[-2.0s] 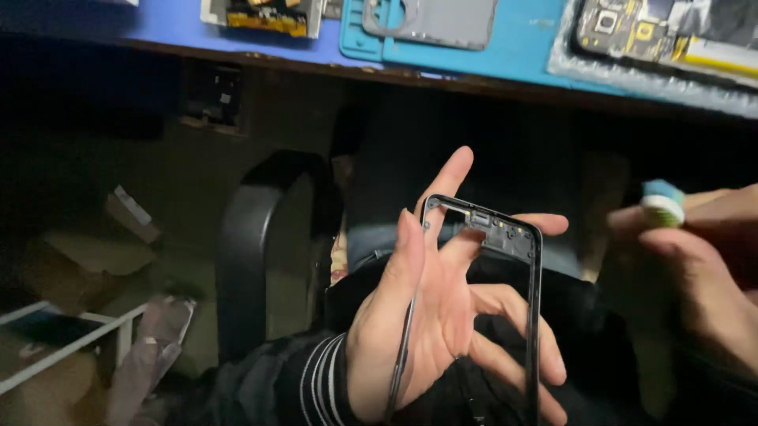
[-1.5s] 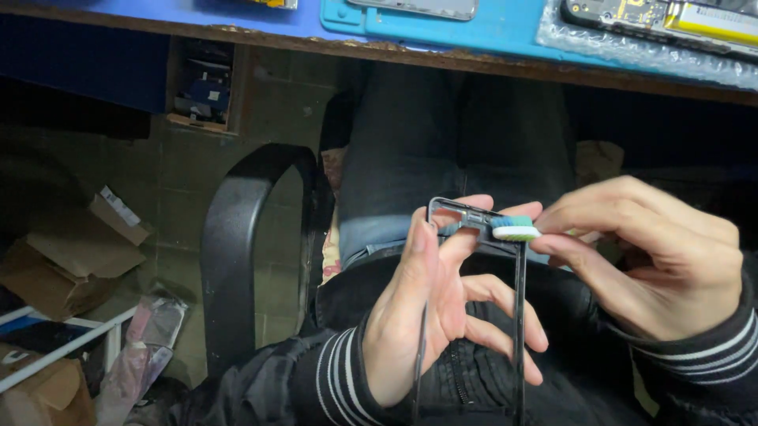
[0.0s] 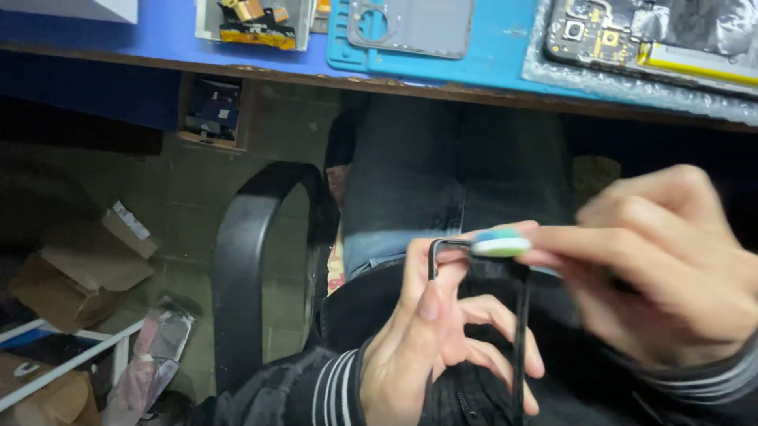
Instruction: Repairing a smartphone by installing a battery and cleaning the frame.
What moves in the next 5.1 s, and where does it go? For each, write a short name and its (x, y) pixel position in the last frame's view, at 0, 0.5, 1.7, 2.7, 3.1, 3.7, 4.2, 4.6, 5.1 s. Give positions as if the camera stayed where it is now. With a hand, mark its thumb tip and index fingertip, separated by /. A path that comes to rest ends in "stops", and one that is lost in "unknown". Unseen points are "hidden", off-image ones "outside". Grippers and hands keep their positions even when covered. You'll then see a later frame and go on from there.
black phone frame: (476, 343) (483, 346) (487, 335) (461, 332) (485, 330) (456, 320) (469, 309) (457, 319) (453, 303)
green and white toothbrush: (501, 244) (468, 250) (490, 231) (543, 226) (488, 212) (581, 212) (496, 318) (522, 263) (476, 335)
left hand: (446, 291)/(464, 215) (451, 292)/(498, 253) (449, 252)/(504, 199) (405, 230)/(488, 183) (434, 243)/(514, 209) (418, 226)/(486, 161) (485, 216)/(540, 176) (487, 225)/(548, 200) (466, 212)/(530, 187)
right hand: (522, 248)/(520, 239) (523, 253)/(522, 241) (525, 244)/(519, 231) (578, 235)/(582, 222) (528, 224)/(527, 213) (619, 221)/(628, 209) (551, 289)/(542, 283) (569, 248)/(557, 245) (559, 269)/(546, 266)

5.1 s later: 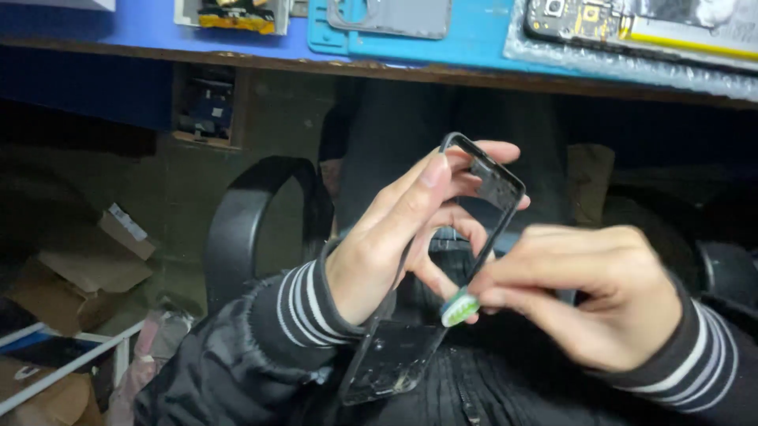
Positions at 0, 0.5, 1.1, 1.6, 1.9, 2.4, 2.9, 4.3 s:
black phone frame: (434, 270) (332, 219) (380, 133) (321, 134) (349, 137) (332, 136) (347, 133) (324, 141)
green and white toothbrush: (459, 308) (523, 212) (451, 252) (503, 206) (476, 210) (462, 240) (465, 224) (477, 213)
left hand: (441, 172)/(509, 158) (289, 105)/(393, 39) (276, 107)/outside (241, 164)/(395, 25) (287, 209)/(407, 31) (249, 246)/(413, 32) (271, 208)/(415, 40) (223, 189)/(369, 24)
right hand: (540, 240)/(526, 236) (600, 217)/(577, 186) (476, 242)/(465, 244) (527, 214)/(523, 196) (514, 199)/(511, 185) (520, 199)/(509, 194) (503, 213)/(492, 212) (501, 226)/(491, 216)

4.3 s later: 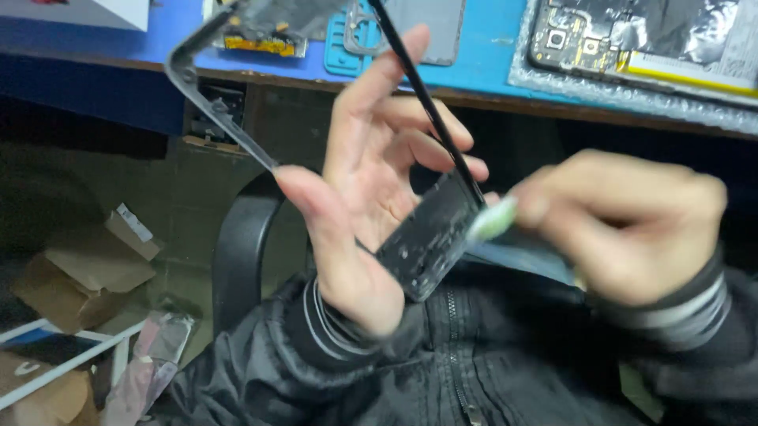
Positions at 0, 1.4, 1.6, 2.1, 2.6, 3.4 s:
black phone frame: (361, 142) (405, 137) (400, 144) (351, 151) (336, 174) (385, 230)
green and white toothbrush: (493, 220) (472, 246) (486, 217) (463, 253) (488, 186) (426, 224)
left hand: (279, 179)/(405, 37) (296, 155)/(462, 36) (314, 205)/(467, 39) (279, 250)/(397, 36) (250, 227)/(399, 88) (331, 211)/(418, 169)
right hand: (515, 233)/(506, 223) (523, 202)/(515, 202) (515, 203)/(509, 196) (497, 222)/(492, 215) (528, 190)/(523, 178) (477, 220)/(440, 215)

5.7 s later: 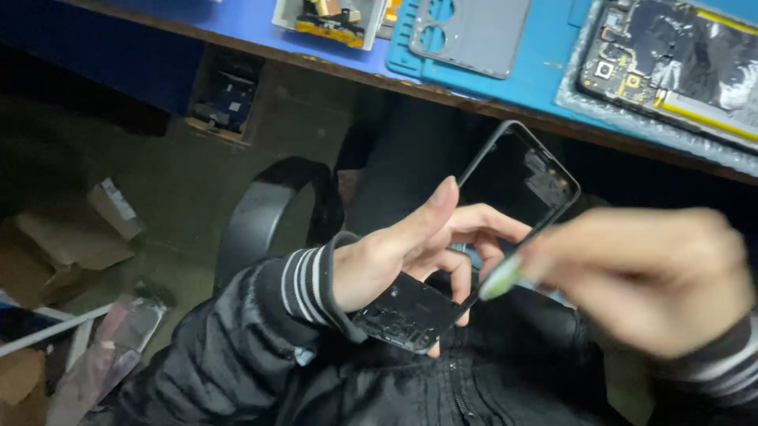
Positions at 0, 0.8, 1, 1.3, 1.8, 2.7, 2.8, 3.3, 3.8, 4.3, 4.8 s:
black phone frame: (468, 239) (456, 259) (479, 218) (383, 210) (433, 179) (449, 218) (450, 217) (438, 229) (434, 231) (429, 236) (433, 241)
green and white toothbrush: hidden (542, 258) (548, 255) (456, 282) (490, 281) (499, 224) (517, 195) (525, 178) (464, 272) (503, 215) (495, 234)
left hand: (437, 173)/(524, 231) (424, 146)/(514, 278) (292, 147)/(482, 163) (442, 323)/(401, 106) (403, 149)/(472, 184) (437, 192)/(509, 196) (443, 192)/(514, 190) (434, 193)/(484, 228) (427, 194)/(478, 229) (424, 200)/(481, 213) (436, 197)/(489, 222)

